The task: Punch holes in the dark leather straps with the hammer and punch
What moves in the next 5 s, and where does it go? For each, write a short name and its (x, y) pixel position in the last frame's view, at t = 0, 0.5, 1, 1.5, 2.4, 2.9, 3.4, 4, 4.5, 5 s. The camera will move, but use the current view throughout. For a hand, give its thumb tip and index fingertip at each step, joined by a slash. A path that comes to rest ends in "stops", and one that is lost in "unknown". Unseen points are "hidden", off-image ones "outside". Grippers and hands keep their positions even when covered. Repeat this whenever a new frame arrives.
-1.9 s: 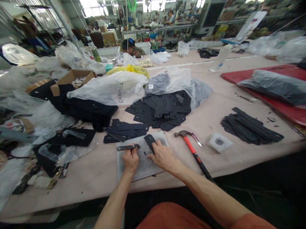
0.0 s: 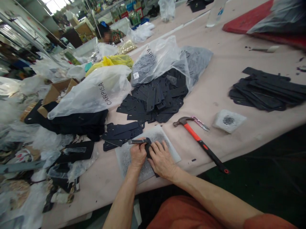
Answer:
claw hammer with orange and black handle: (197, 139) (195, 137) (191, 145) (162, 130) (186, 131) (193, 140) stops
metal hole punch: (138, 141) (141, 140) (143, 140) (143, 138) (142, 138) (132, 138) (132, 147) (134, 148) (137, 147) (137, 146)
dark leather strap: (152, 156) (153, 158) (153, 158) (153, 158) (153, 158) (151, 157) (152, 157) (144, 138) (143, 136) (143, 135)
left hand: (143, 142)/(145, 140) (144, 143)/(145, 139) (144, 144)/(145, 141) (144, 144)/(145, 141) (143, 142)/(146, 140) (136, 139)/(137, 139) (138, 148)/(141, 145) (141, 150)/(143, 147) (143, 148)/(145, 144) (145, 147)/(146, 144)
right hand: (149, 159)/(149, 148) (184, 143)/(184, 136) (185, 141)/(185, 146) (156, 144)/(169, 147) (178, 139)/(177, 135) (146, 163)/(144, 152) (157, 174)/(150, 158) (152, 152)/(147, 142) (153, 150)/(148, 143) (153, 149)/(149, 142)

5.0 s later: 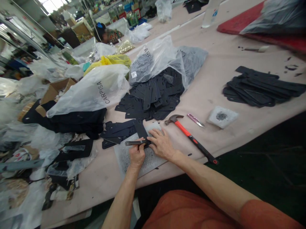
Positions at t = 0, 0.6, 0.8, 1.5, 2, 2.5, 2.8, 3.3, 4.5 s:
claw hammer with orange and black handle: (188, 135) (188, 135) (186, 134) (191, 110) (166, 137) (189, 137) stops
metal hole punch: (135, 142) (140, 141) (141, 140) (141, 141) (141, 141) (142, 139) (141, 140) (124, 146) (134, 145)
left hand: (142, 143)/(144, 140) (143, 143)/(145, 139) (144, 143)/(145, 138) (144, 144)/(145, 142) (144, 144)/(145, 142) (143, 144)/(145, 141) (143, 143)/(145, 139) (132, 145)/(133, 143) (135, 149)/(138, 145)
right hand: (151, 145)/(147, 139) (157, 142)/(153, 136) (182, 139)/(181, 133) (173, 139)/(175, 139) (166, 149)/(175, 152) (187, 137)/(189, 138) (151, 145)/(146, 139) (149, 145)/(145, 138) (121, 130)/(123, 128)

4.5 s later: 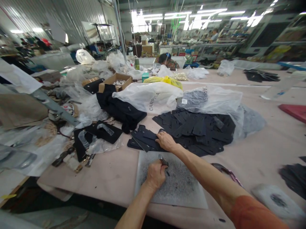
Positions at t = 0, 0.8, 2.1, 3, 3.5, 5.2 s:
metal hole punch: (164, 162) (161, 159) (161, 159) (168, 152) (169, 153) (177, 152)
dark leather strap: (152, 135) (187, 173) (185, 176) (187, 181) (191, 180) (187, 186)
left hand: (163, 166)/(167, 164) (164, 164)/(166, 161) (164, 164)/(166, 161) (174, 157)/(175, 156) (176, 158)/(176, 157) (174, 160)/(176, 158)
right hand: (156, 140)/(157, 138) (190, 168)/(189, 172) (182, 183)/(183, 175) (180, 183)/(180, 168) (182, 182)/(182, 166) unknown

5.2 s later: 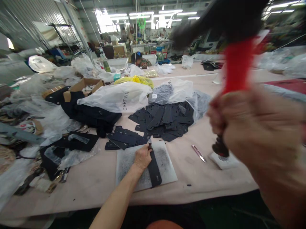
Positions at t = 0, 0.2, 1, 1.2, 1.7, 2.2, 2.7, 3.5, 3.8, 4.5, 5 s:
claw hammer with orange and black handle: hidden (171, 148) (194, 163) stops
metal hole punch: (150, 143) (150, 146) (148, 147) (143, 142) (140, 148) (140, 149) (141, 149) (140, 148) (137, 148) (142, 155) (145, 155)
dark leather strap: (154, 168) (154, 168) (155, 166) (154, 165) (155, 166) (153, 168) (153, 166) (152, 165) (148, 147) stops
left hand: (149, 150)/(150, 149) (149, 151)/(150, 149) (148, 150)/(150, 149) (145, 144)/(145, 144) (145, 153)/(147, 150) (144, 153)/(147, 151) (144, 153)/(147, 150) (145, 151)/(146, 150) (146, 152)/(147, 151) (149, 157)/(151, 155) (150, 157)/(151, 154)

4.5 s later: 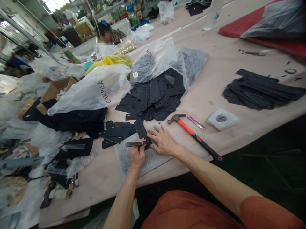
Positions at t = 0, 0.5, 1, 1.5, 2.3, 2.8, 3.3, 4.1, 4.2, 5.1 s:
claw hammer with orange and black handle: (192, 133) (192, 133) (192, 133) (192, 145) (219, 108) (198, 138) (200, 142) stops
metal hole punch: (136, 144) (139, 143) (142, 139) (144, 141) (145, 140) (144, 140) (140, 140) (131, 145) (132, 145) (135, 145)
dark leather strap: (142, 133) (142, 133) (143, 133) (143, 133) (143, 133) (143, 133) (142, 131) (144, 133) (145, 132) (149, 93)
left hand: (143, 144)/(145, 141) (144, 144)/(146, 140) (145, 144)/(146, 140) (145, 145)/(147, 141) (145, 145)/(147, 142) (145, 145)/(147, 141) (142, 142)/(144, 139) (135, 147)/(137, 143) stops
right hand: (152, 146)/(147, 135) (152, 146)/(148, 135) (163, 139)/(161, 131) (184, 142)/(186, 145) (179, 148)/(177, 147) (194, 142)/(197, 145) (149, 147)/(146, 142) (141, 131)/(139, 124) (140, 126)/(139, 122) (124, 127)/(125, 128)

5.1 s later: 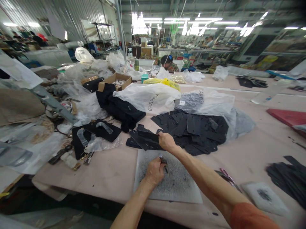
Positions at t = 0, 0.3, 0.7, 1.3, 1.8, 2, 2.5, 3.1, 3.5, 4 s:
claw hammer with orange and black handle: (229, 181) (229, 181) (229, 181) (229, 181) (229, 181) (229, 181) (229, 181) (229, 181) (229, 181) (240, 217)
metal hole punch: (163, 160) (161, 158) (160, 157) (160, 156) (161, 146) (165, 149) (166, 149) (168, 151) (171, 150) (173, 152)
dark leather strap: (149, 135) (174, 151) (192, 188) (172, 173) (171, 174) stops
left hand: (162, 164)/(165, 162) (162, 163)/(165, 161) (164, 161)/(165, 159) (164, 161)/(166, 159) (169, 153)/(170, 153) (171, 154)/(172, 153) (172, 154)/(173, 153) (173, 155)/(173, 154) (173, 155)/(173, 152) (172, 156)/(173, 156)
right hand: (161, 138)/(159, 138) (185, 156)/(182, 159) (207, 181)/(200, 182) (178, 169)/(178, 157) (176, 181)/(176, 162) (176, 181)/(177, 162) (177, 180)/(178, 162) (178, 180)/(179, 162) (201, 182)/(201, 171) (227, 206)/(229, 213)

